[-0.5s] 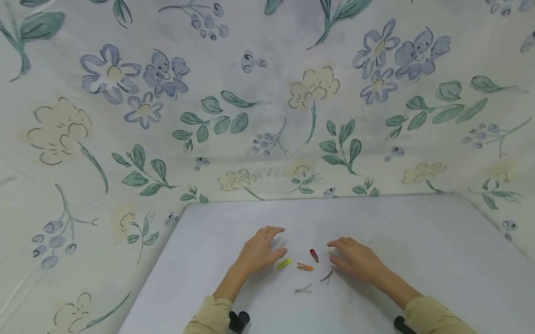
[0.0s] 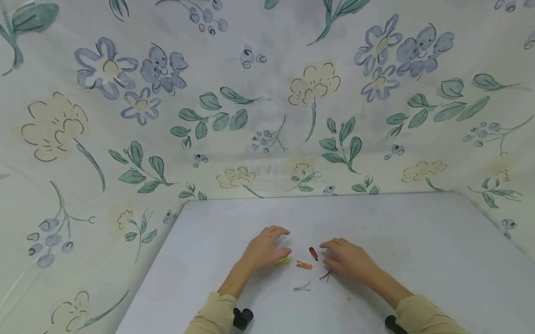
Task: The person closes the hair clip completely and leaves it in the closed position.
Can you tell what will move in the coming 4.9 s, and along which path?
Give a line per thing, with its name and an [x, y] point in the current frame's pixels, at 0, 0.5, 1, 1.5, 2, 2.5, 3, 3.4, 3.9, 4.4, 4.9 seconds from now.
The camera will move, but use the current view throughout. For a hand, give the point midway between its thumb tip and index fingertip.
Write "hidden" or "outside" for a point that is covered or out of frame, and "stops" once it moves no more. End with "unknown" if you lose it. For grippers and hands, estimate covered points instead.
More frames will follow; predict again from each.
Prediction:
left hand: [276, 240] [284, 242] [291, 244] [294, 244] [296, 247] stops

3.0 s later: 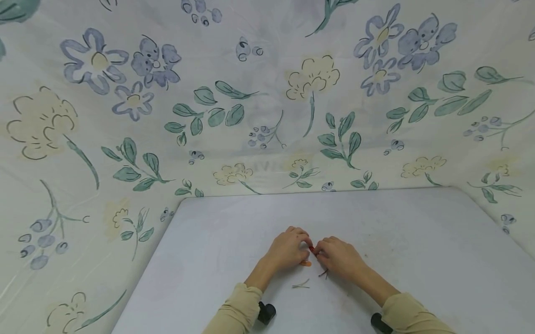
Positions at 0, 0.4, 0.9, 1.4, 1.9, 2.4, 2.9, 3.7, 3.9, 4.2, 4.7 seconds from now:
dark red snap hair clip: [313, 250] [312, 250] [312, 249] [313, 249] [312, 247] [310, 244] [304, 241] [299, 237] [299, 237] [298, 236] [297, 232]
left hand: [294, 247] [294, 247] [295, 248] [295, 247] [293, 246] [290, 242] [285, 239] [280, 236] stops
right hand: [303, 255] [302, 254] [302, 251] [304, 250] [302, 249] [300, 244] [295, 242] [290, 237] [289, 236] [289, 235] [288, 231]

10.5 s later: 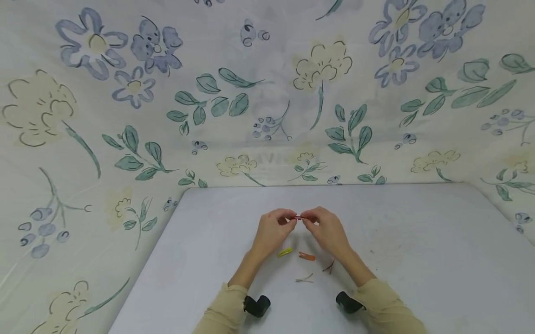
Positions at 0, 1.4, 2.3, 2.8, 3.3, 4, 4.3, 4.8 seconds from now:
left hand: [282, 218] [282, 221] [281, 222] [281, 223] [279, 223] [281, 222] [279, 224] [277, 232]
right hand: [288, 218] [288, 220] [289, 222] [290, 222] [289, 222] [290, 222] [292, 225] [294, 233]

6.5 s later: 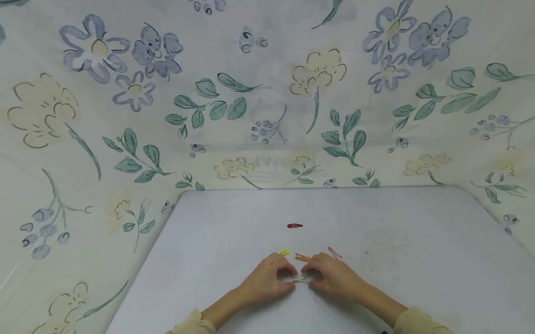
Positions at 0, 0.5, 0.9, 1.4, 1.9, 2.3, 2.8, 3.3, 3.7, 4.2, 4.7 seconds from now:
pale gray-green snap hair clip: [300, 280] [300, 280] [301, 283] [300, 281] [299, 280] [299, 276] [301, 268] [302, 257] [302, 244] [305, 234] [306, 225]
left hand: [281, 278] [281, 281] [280, 281] [281, 279] [280, 277] [280, 273] [281, 265] [282, 253] [284, 241] [286, 231] [287, 225]
right hand: [292, 277] [293, 280] [293, 280] [292, 280] [292, 280] [292, 276] [292, 268] [292, 255] [293, 244] [295, 232] [297, 225]

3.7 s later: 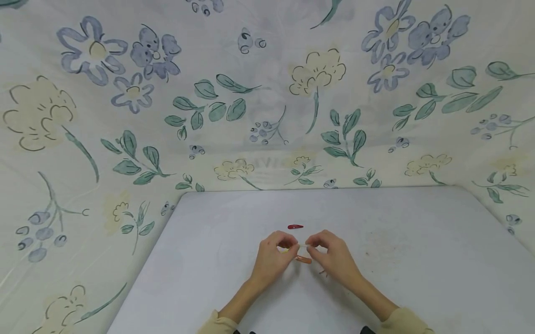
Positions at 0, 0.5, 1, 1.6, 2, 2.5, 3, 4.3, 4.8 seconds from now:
pale gray-green snap hair clip: [303, 246] [305, 235] [306, 227] stops
left hand: [284, 243] [285, 233] [287, 226] stops
right hand: [294, 245] [295, 234] [297, 226] stops

